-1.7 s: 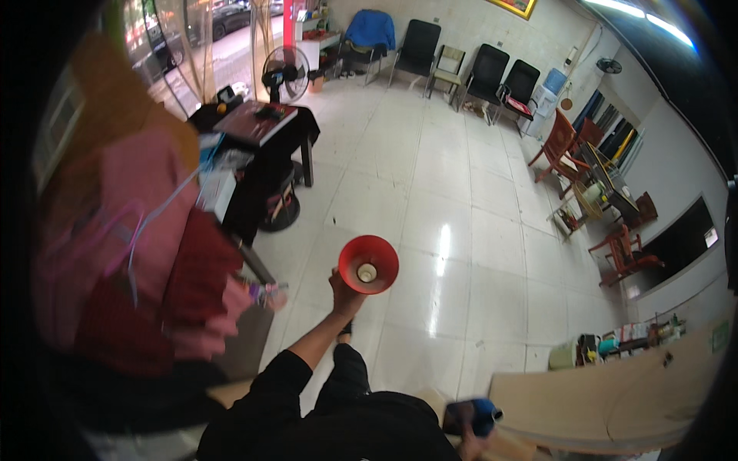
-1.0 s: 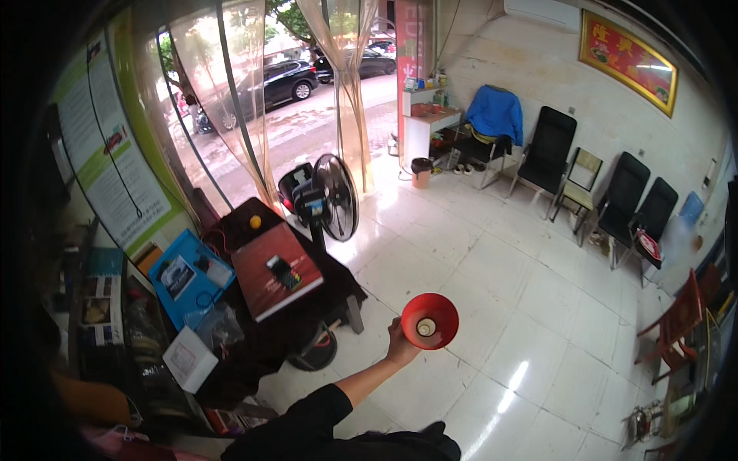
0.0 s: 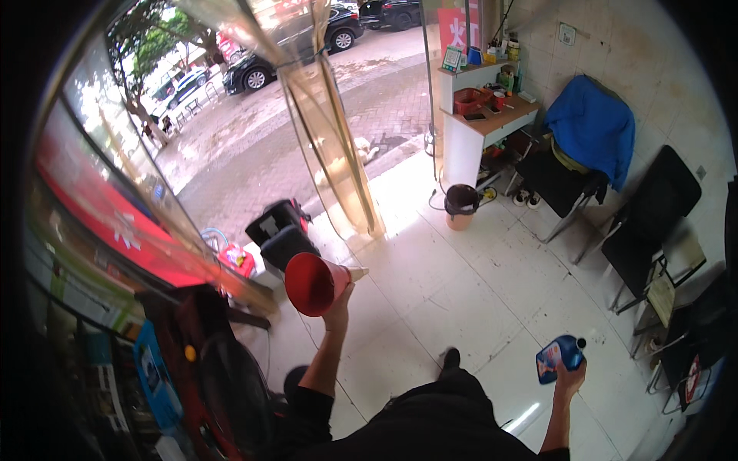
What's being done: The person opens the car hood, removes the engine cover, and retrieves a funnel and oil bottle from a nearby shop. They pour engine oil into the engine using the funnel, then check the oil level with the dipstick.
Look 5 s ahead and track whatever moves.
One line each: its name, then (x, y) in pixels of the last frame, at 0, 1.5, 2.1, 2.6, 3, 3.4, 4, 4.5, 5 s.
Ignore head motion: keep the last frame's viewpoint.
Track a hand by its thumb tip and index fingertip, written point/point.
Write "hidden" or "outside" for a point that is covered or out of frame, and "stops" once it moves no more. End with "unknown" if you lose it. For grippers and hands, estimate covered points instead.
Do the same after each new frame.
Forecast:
red plastic funnel: (319, 284) (363, 61) (358, 65) (380, 47) (394, 40) (404, 39) (425, 24) (438, 26) (444, 20)
blue engine oil bottle: (559, 358) (425, 73) (430, 68) hidden hidden hidden hidden hidden hidden
left hand: (354, 286)/(331, 275) (364, 62)/(358, 59) (363, 67)/(356, 66) (384, 49)/(378, 48) (397, 42)/(392, 42) (408, 40)/(405, 40) (428, 25)/(425, 25) (441, 27)/(437, 27) (447, 21)/(444, 21)
right hand: (562, 362)/(577, 354) (425, 72)/(434, 70) (430, 67)/(436, 65) (425, 42)/(429, 40) (434, 33)/(437, 32) (442, 27)/(445, 26) (454, 21)/(456, 21) (465, 20)/(468, 20) (477, 21)/(480, 22)

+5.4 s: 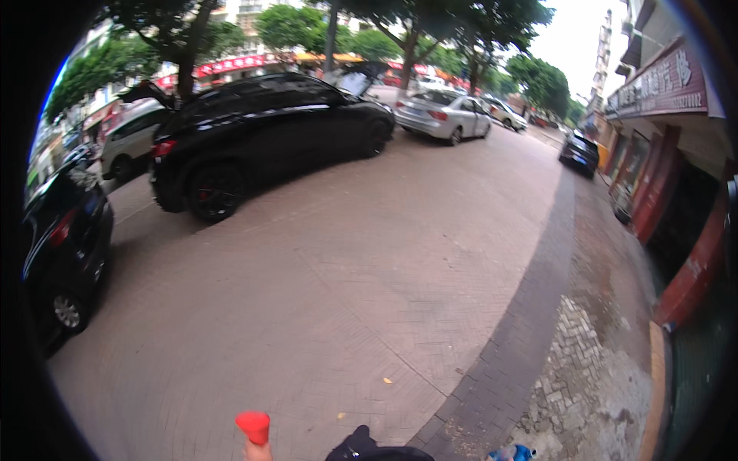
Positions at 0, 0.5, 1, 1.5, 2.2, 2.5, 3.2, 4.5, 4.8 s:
red plastic funnel: (254, 428) (322, 240) (347, 214) (372, 152) (384, 132) (395, 114) (401, 103) (372, 89) (361, 93)
blue engine oil bottle: (514, 454) (488, 327) (472, 226) (459, 196) (452, 150) (447, 145) (439, 122) (391, 101) (382, 96)
left hand: (270, 438)/(250, 431) (328, 261)/(312, 252) (351, 224)/(337, 220) (375, 164)/(366, 160) (387, 140)/(381, 138) (396, 121)/(392, 119) (404, 108)/(401, 108) (371, 91)/(370, 91) (361, 96)/(360, 96)
right hand: (503, 445)/(520, 444) (488, 319)/(498, 325) (472, 221)/(480, 226) (460, 194)/(466, 194) (453, 149)/(458, 150) (448, 144)/(451, 145) (439, 120)/(442, 121) (393, 100)/(391, 99) (383, 95)/(382, 94)

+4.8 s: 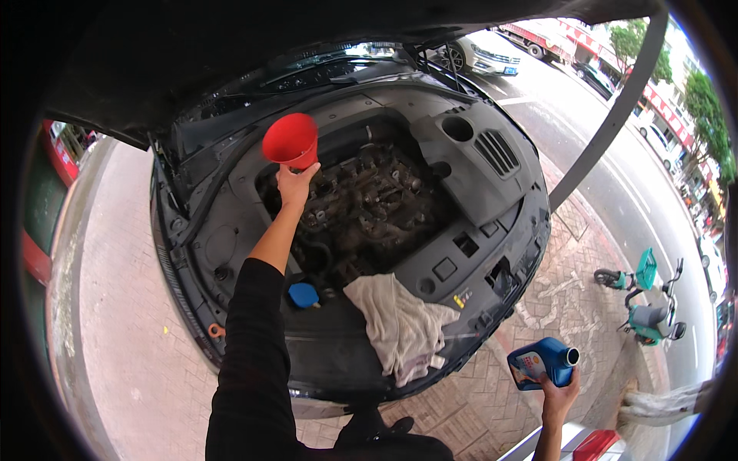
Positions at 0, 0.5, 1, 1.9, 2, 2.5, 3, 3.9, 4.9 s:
red plastic funnel: (292, 143) (327, 161) (315, 159) (327, 153) stops
blue engine oil bottle: (541, 364) (486, 240) (376, 156) (386, 135) stops
left hand: (317, 165)/(293, 154) (334, 187)/(319, 172) (333, 212)/(326, 203) (315, 166)/(308, 151) (314, 160)/(308, 151) (321, 155)/(316, 153) stops
right hand: (543, 376)/(563, 362) (493, 251)/(511, 228) (373, 157)/(379, 133) (372, 146)/(366, 132) (370, 143)/(366, 133) stops

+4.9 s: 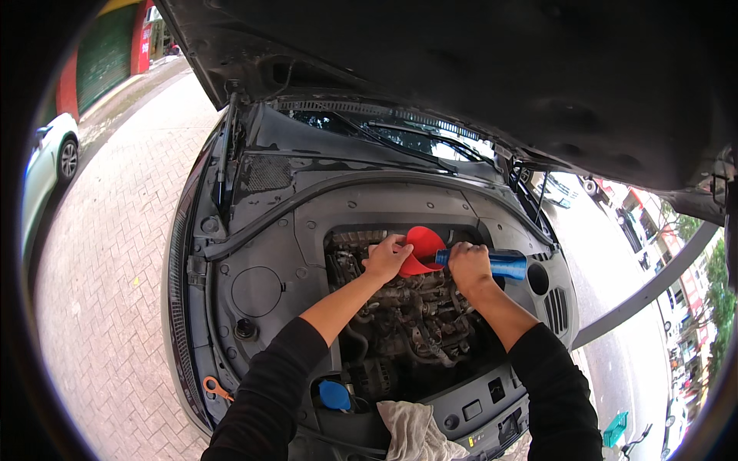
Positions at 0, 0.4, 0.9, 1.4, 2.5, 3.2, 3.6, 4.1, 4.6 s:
blue engine oil bottle: (487, 262) (486, 238) (489, 223) (478, 264) (481, 196) (451, 222) stops
left hand: (412, 249)/(402, 240) (411, 249)/(402, 240) (412, 248)/(401, 240) (403, 245)/(396, 239) (400, 246)/(391, 242) (366, 277)/(367, 267) (358, 269)/(361, 262) stops
right hand: (462, 262)/(463, 251) (456, 250)/(455, 232) (457, 241)/(455, 220) (461, 266)/(464, 244) (451, 230)/(443, 209) (427, 253)/(416, 234) (424, 259)/(414, 241) (429, 251)/(417, 233) (436, 250)/(424, 232)

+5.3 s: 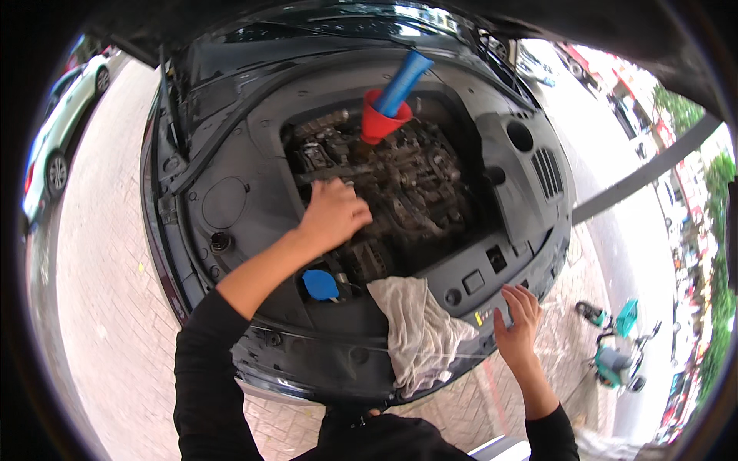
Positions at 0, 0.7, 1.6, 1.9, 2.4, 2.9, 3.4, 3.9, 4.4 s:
left hand: (364, 224)/(360, 216) (379, 291)/(373, 282) (218, 312)/(211, 292) (224, 340)/(214, 326) (353, 409)/(356, 402) (398, 398)/(389, 388) (374, 362)/(367, 360) (389, 371)/(378, 359) (396, 378)/(393, 374)
right hand: (497, 312)/(502, 292) (477, 429)/(487, 419) (440, 411)/(444, 400) (432, 416)/(436, 404) (436, 411)/(439, 402) (471, 443)/(472, 445) (449, 441)/(448, 439) (442, 450)/(440, 449) (427, 452)/(425, 451)

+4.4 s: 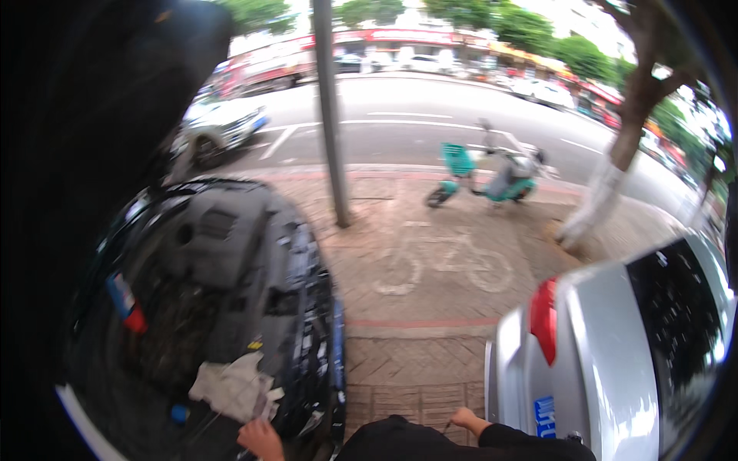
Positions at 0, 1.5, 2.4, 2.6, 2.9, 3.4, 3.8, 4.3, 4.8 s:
left hand: (265, 422)/(261, 422) (301, 455)/(297, 452) (307, 459)/(304, 456) (306, 460)/(303, 457) (306, 458)/(301, 455) (305, 454)/(300, 451) (306, 453)/(301, 450) (311, 457)/(305, 455) (317, 456)/(311, 454)
right hand: (450, 421)/(451, 421) (444, 399)/(447, 399) (436, 396)/(435, 398) (429, 396)/(429, 396) (431, 398)/(430, 396) (444, 413)/(439, 407) (449, 416)/(441, 408) (444, 410)/(439, 404) (438, 399)/(437, 397)

